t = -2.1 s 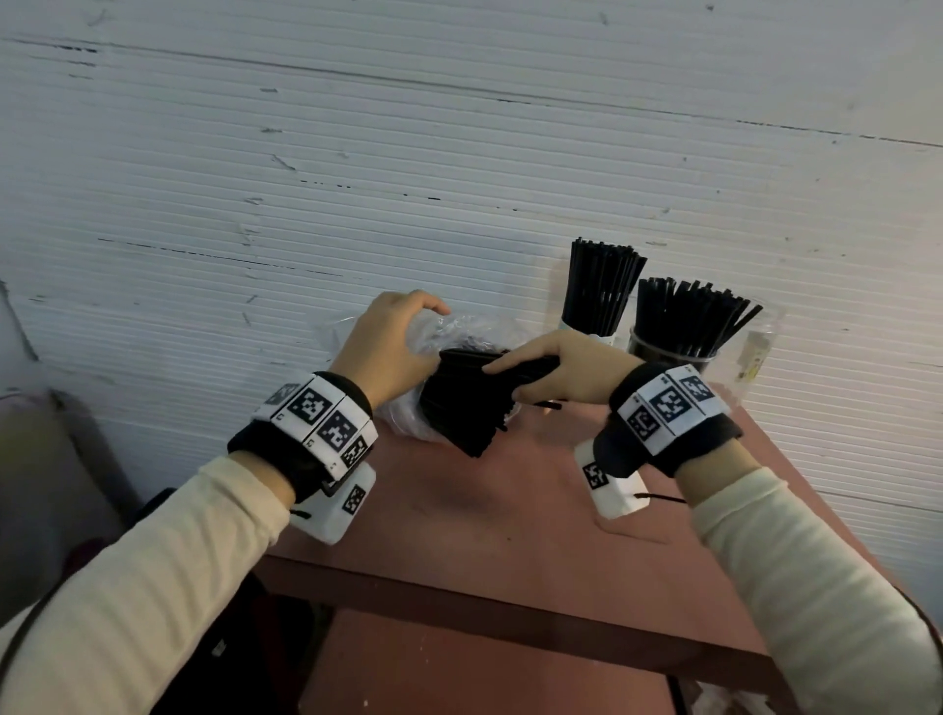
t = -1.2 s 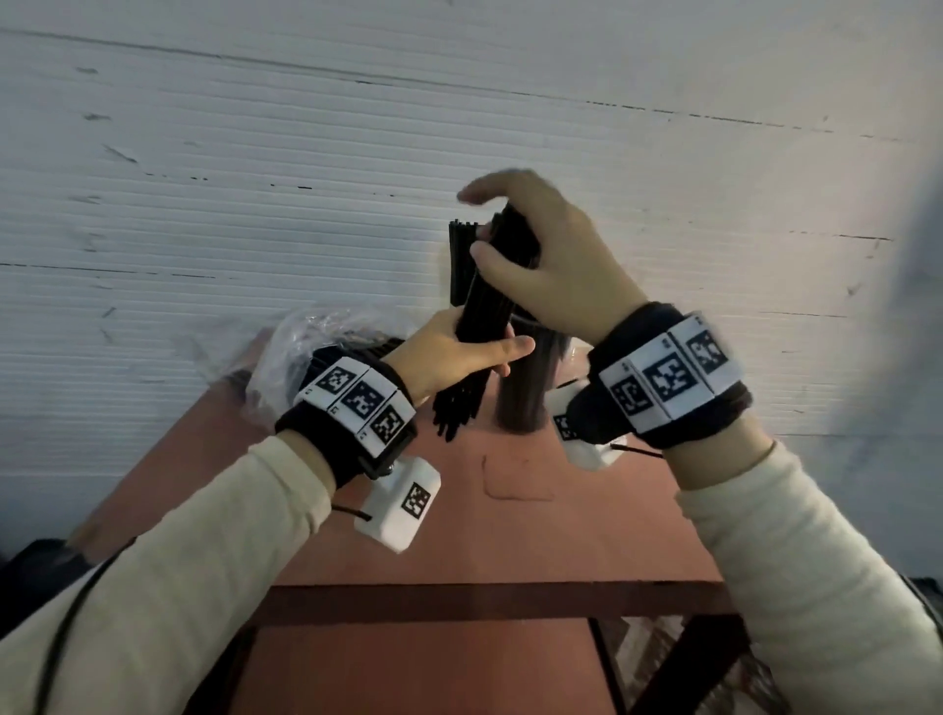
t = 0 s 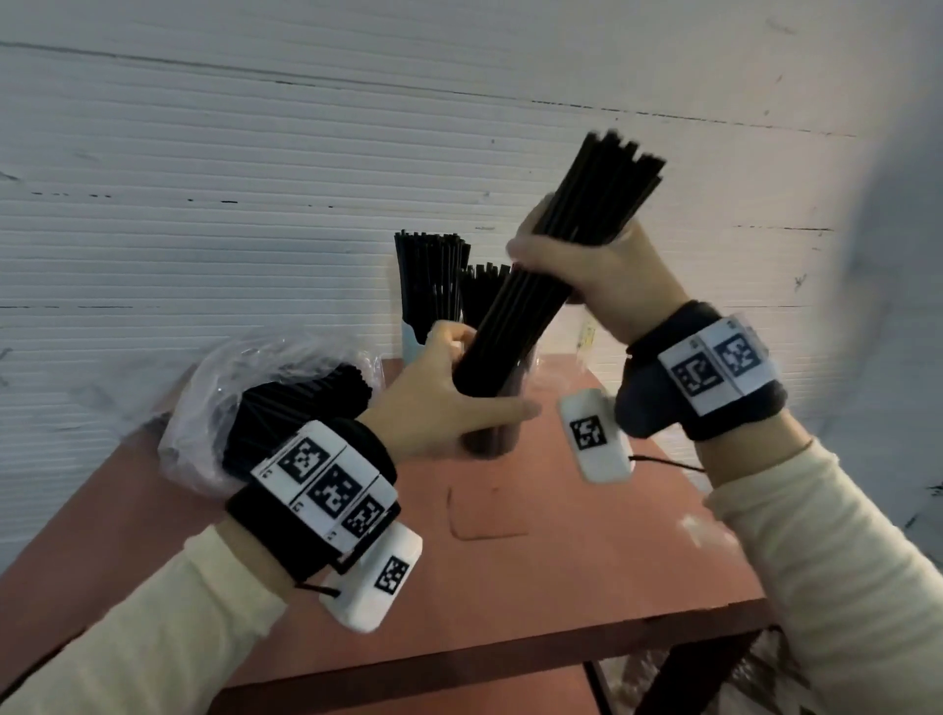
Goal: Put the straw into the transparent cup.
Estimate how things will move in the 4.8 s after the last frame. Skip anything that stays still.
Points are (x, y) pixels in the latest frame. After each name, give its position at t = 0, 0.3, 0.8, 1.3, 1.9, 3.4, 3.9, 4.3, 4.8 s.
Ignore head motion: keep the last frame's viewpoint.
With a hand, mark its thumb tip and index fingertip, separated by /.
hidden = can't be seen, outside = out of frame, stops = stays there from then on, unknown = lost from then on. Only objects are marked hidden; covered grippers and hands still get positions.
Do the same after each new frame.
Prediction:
bunch of black straws: (548, 268) (578, 200) (543, 236) (518, 301) (498, 348) hidden hidden hidden hidden
bunch of black straws: hidden hidden hidden hidden hidden hidden (271, 424) (323, 402) (405, 381)
tall transparent cup: (495, 413) (497, 394) (493, 392) (494, 392) (493, 393) (478, 409) stops
left hand: (540, 405)/(488, 339) (544, 371)/(467, 293) (524, 374)/(486, 305) (526, 373)/(485, 306) (527, 372)/(483, 312) (228, 391)/(258, 347) (225, 387)/(243, 337) (256, 401)/(261, 325) (416, 398)/(399, 388)
right hand: (504, 253)/(522, 253) (548, 165)/(566, 166) (517, 196)/(531, 202) (478, 277)/(499, 277) (483, 285)/(473, 247) (262, 453)/(250, 416) (266, 440)/(241, 428) (355, 428)/(309, 424) (449, 419)/(391, 394)

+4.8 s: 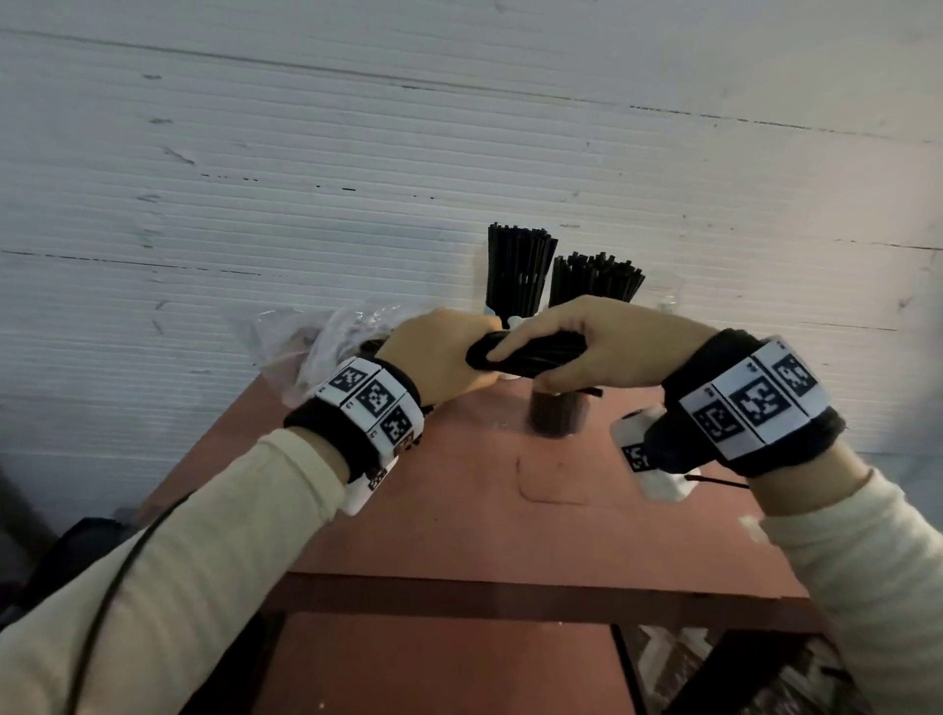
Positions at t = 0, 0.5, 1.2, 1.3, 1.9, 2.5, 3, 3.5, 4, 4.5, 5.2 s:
bunch of black straws: (498, 351) (547, 295) (523, 380) (523, 368) (582, 342) (665, 205) (599, 274) (593, 286) (576, 332) hidden hidden
tall transparent cup: (563, 392) (563, 392) (563, 392) (563, 392) (569, 382) (573, 375) (568, 375) stops
left hand: (502, 369)/(489, 358) (587, 320)/(565, 335) (574, 405)/(555, 423) (569, 386)/(542, 423) (616, 394)/(597, 403) (596, 356)/(565, 295) (594, 357)/(563, 294) (595, 355)/(564, 295) (597, 355)/(564, 298) (582, 357)/(557, 294) (579, 359)/(547, 292)
right hand: (536, 385)/(489, 358) (574, 198)/(559, 146) (512, 321)/(505, 294) (503, 319)/(506, 263) (545, 334)/(562, 334) (641, 179)/(651, 180) (559, 264)/(584, 263) (588, 216)/(586, 178) (588, 277)/(578, 250) (587, 282)/(587, 238) (570, 283)/(590, 224)

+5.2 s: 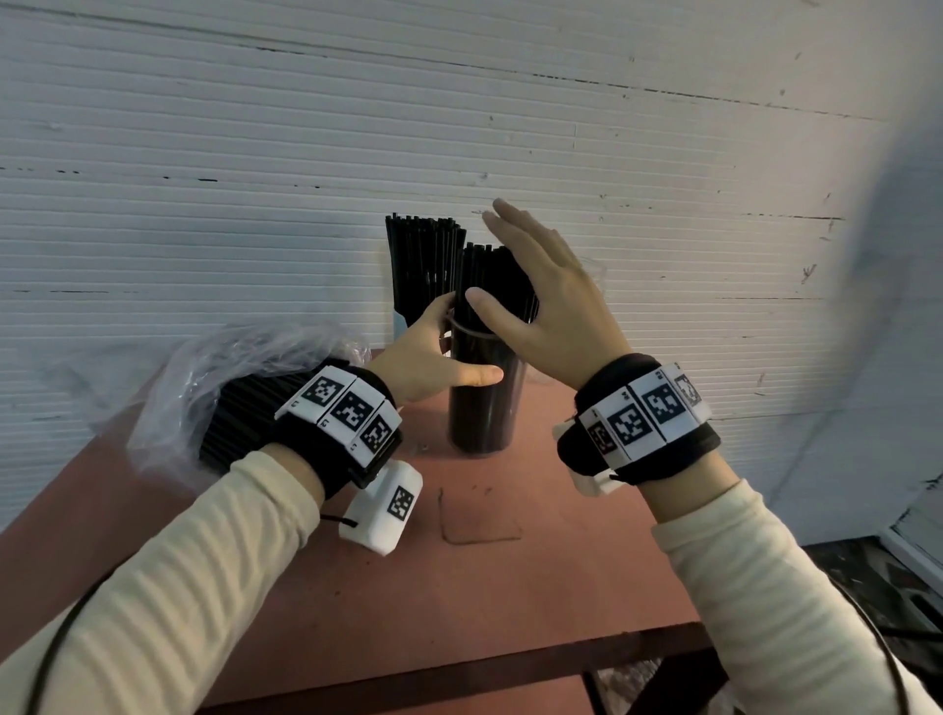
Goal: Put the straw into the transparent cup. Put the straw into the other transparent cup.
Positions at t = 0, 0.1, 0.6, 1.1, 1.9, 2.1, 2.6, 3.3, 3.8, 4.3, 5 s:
tall transparent cup: (485, 392) (486, 392) (491, 383) (488, 336) (487, 326) (487, 326) (487, 326) (487, 326) hidden hidden hidden
light blue bear cup of straws: (413, 324) (413, 324) (425, 339) (425, 338) (425, 339) (424, 340) (424, 339) (409, 338) stops
clear plastic jar with label: (572, 312) (572, 312) (572, 312) (572, 312) (572, 312) (572, 312) (570, 320) (471, 360) (450, 373) stops
left hand: (499, 369)/(459, 291) (495, 377)/(467, 294) (447, 303)/(382, 255) (433, 318)/(395, 288) (435, 318)/(395, 293) (434, 317)/(393, 291) (436, 318)/(395, 292) (374, 310)/(375, 275) (228, 398)/(286, 360) (181, 361)/(243, 326) (167, 348)/(203, 322)
right hand: (476, 285)/(493, 211) (484, 285)/(532, 195) (478, 342)/(506, 298) (470, 297)/(517, 273) (487, 289)/(543, 246) (532, 270)/(607, 236) (560, 278)/(615, 261) (464, 310)/(515, 279) (431, 323)/(499, 278) (241, 412)/(241, 414) (242, 405)/(217, 391)

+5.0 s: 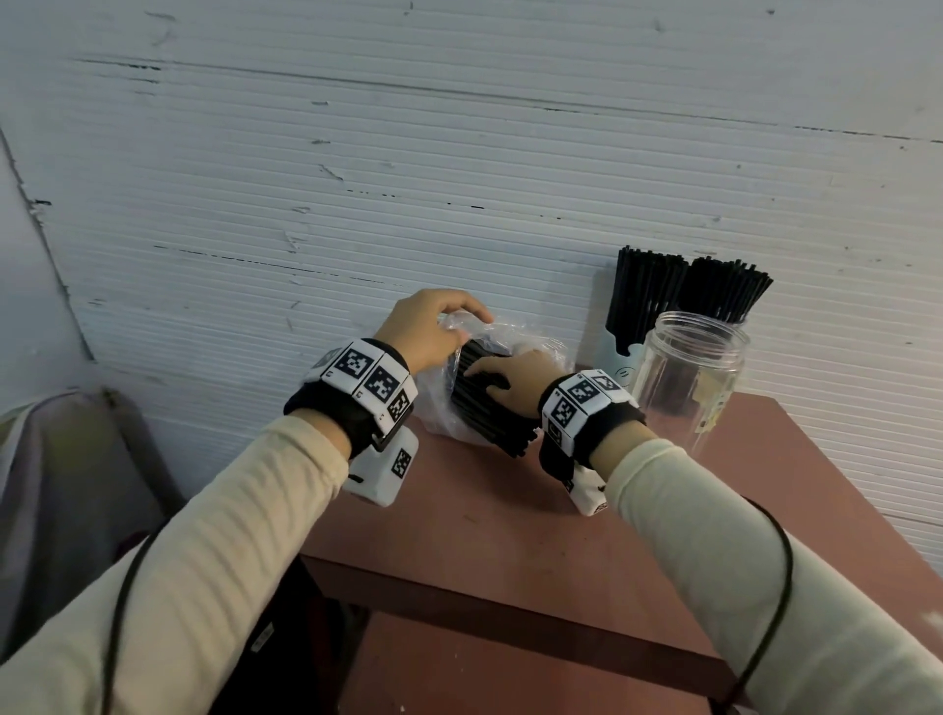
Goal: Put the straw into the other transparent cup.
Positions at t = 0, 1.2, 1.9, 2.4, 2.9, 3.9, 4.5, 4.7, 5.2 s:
bunch of black straws: (486, 386) (596, 396) (589, 373) (584, 354) (698, 391) (690, 399) outside (890, 225) (720, 347)
clear plastic jar with label: (684, 385) (684, 385) (684, 385) (684, 385) (684, 385) (684, 385) (706, 395) (686, 394) (689, 399)
single black straw: hidden (591, 453) (591, 425) (619, 347) hidden hidden hidden hidden hidden
left hand: (460, 331)/(489, 316) (579, 431)/(611, 349) (594, 390)/(585, 386) (603, 367)/(581, 370) (716, 401)/(699, 396) (720, 439)/(699, 449) (769, 371)/(704, 273) (733, 386)/(660, 298) (717, 387)/(669, 325)
right hand: (487, 386)/(466, 371) (606, 428)/(579, 418) (608, 441)/(615, 408) (644, 351)/(650, 357) (679, 272)/(668, 238) (736, 345)/(757, 266) (834, 219)/(850, 218) (823, 206)/(828, 224) (678, 326)/(701, 339)

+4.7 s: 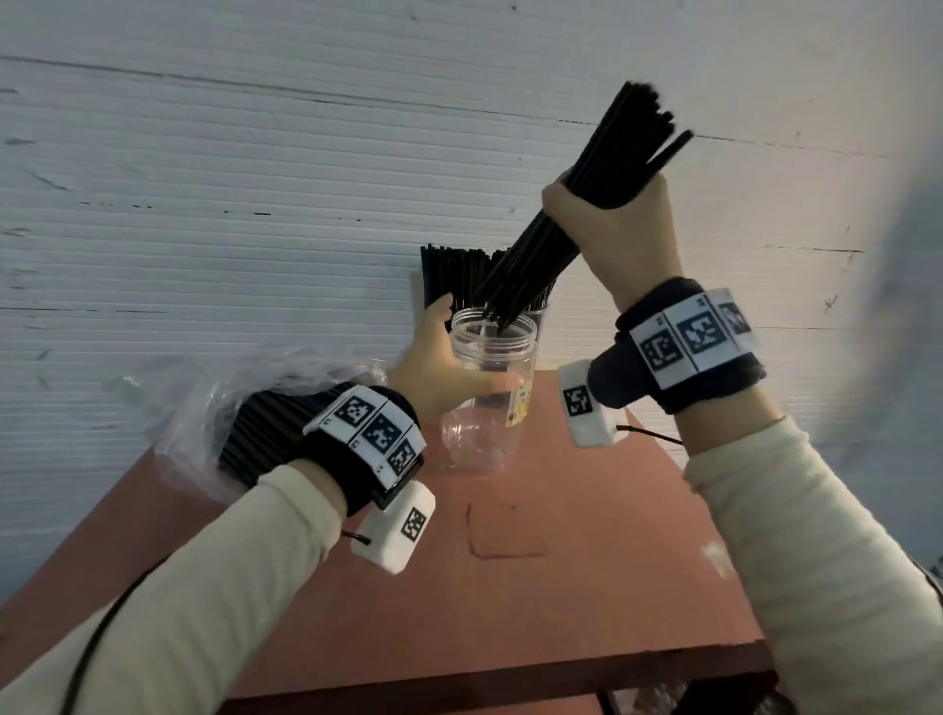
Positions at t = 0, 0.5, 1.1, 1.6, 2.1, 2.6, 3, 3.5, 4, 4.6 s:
bunch of black straws: (578, 211) (488, 345) (465, 360) stops
bunch of black straws: hidden hidden hidden hidden hidden (295, 425) (329, 400) (410, 401) (422, 372) (337, 358)
clear plastic jar with label: (488, 391) (485, 396) (474, 404) stops
left hand: (523, 377)/(454, 296) (511, 380)/(467, 322) (427, 360)/(420, 304) (235, 400)/(281, 368) (225, 382)/(266, 352) (244, 381)/(271, 352) (293, 402)/(299, 325) (425, 413)/(414, 407) (462, 385)/(442, 390) (377, 343)/(376, 358)
right hand: (554, 194)/(564, 211) (457, 326)/(498, 332) (454, 247)/(473, 240) (277, 438)/(276, 420) (274, 447)/(261, 400) (299, 440)/(277, 436) (363, 429)/(328, 426) (435, 428)/(395, 397) (413, 338)/(440, 247) (392, 505)/(414, 501)

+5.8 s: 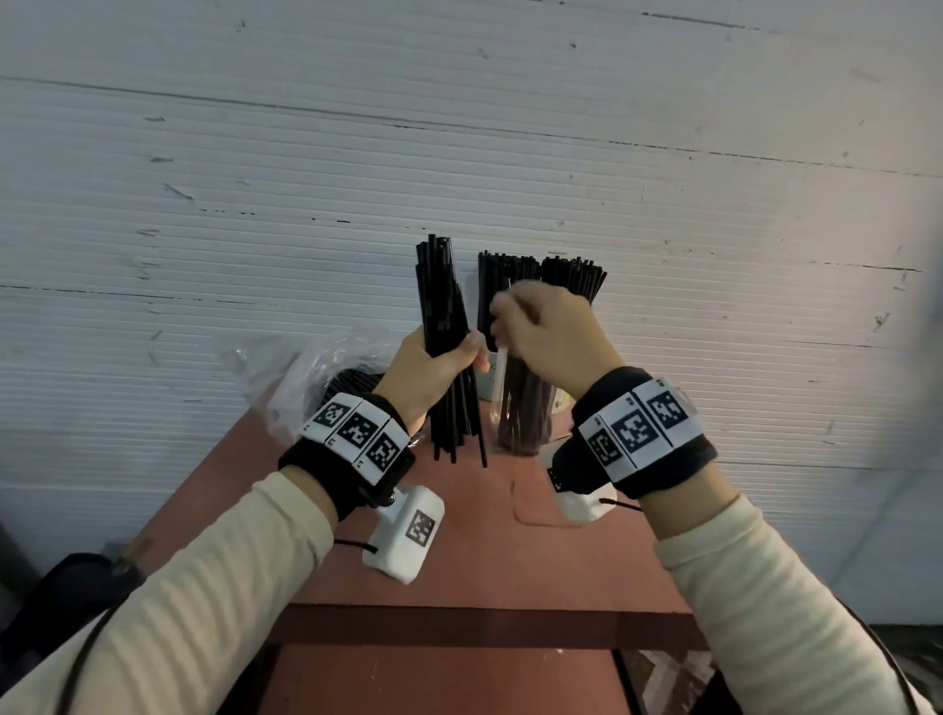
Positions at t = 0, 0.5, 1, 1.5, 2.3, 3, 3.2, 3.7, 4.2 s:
bunch of black straws: (446, 346) (485, 399) (531, 400) (636, 231) (611, 226) (541, 336) (533, 345) (533, 347) (542, 331)
clear plastic jar with label: (528, 394) (528, 394) (528, 394) (538, 376) (536, 381) (536, 382) (534, 384) (533, 385) (536, 365)
left hand: (480, 336)/(482, 349) (531, 420)/(516, 434) (576, 433)/(556, 445) (588, 370)/(516, 278) (568, 375)/(533, 312) (571, 372)/(528, 309) (569, 370)/(524, 307) (565, 374)/(505, 295) (363, 327)/(387, 302)
right hand: (494, 297)/(494, 317) (470, 347)/(468, 304) (497, 395)/(502, 373) (626, 193)/(633, 206) (589, 196)/(613, 201) (519, 266)/(535, 220) (512, 290)/(506, 268) (517, 270)/(516, 277) (403, 357)/(395, 367)

